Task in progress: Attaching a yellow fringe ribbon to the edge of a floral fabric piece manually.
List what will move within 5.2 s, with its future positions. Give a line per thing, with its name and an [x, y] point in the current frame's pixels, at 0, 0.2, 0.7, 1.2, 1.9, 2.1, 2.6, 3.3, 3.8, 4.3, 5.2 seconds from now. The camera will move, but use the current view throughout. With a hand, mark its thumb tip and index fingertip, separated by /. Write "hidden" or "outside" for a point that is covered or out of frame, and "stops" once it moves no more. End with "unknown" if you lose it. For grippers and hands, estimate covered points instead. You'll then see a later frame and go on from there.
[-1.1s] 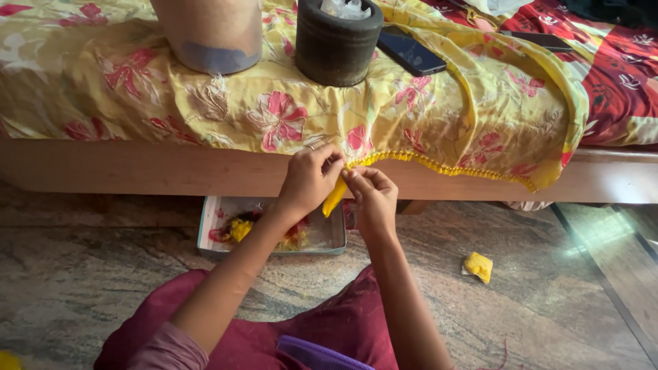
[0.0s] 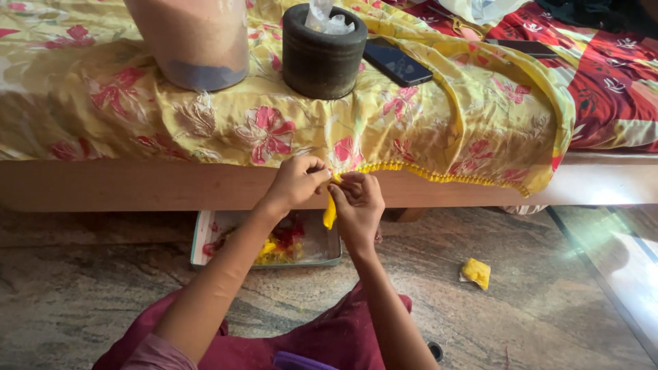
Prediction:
yellow fringe ribbon: [331, 206] [329, 204] [328, 205] [328, 205] [322, 204] [323, 204] [317, 210] [326, 204] [320, 191] [313, 168] [310, 178]
black-handled scissors: hidden hidden hidden hidden hidden hidden hidden hidden hidden outside [375, 366]
left hand: [329, 172]/[327, 176] [330, 174]/[329, 180] [323, 170]/[317, 172] [333, 179]/[330, 173] [323, 175]/[320, 173] [325, 177]/[319, 171] [324, 181]/[322, 179] [325, 162]/[335, 179] [313, 148]/[321, 159] [326, 168]/[305, 159] [305, 160]/[305, 163]
right hand: [333, 186]/[342, 177] [336, 183]/[339, 180] [341, 187]/[341, 186] [345, 180]/[345, 174] [334, 178]/[333, 170] [333, 175]/[329, 169] [332, 191]/[329, 189] [350, 175]/[350, 172] [339, 163]/[340, 164] outside outside

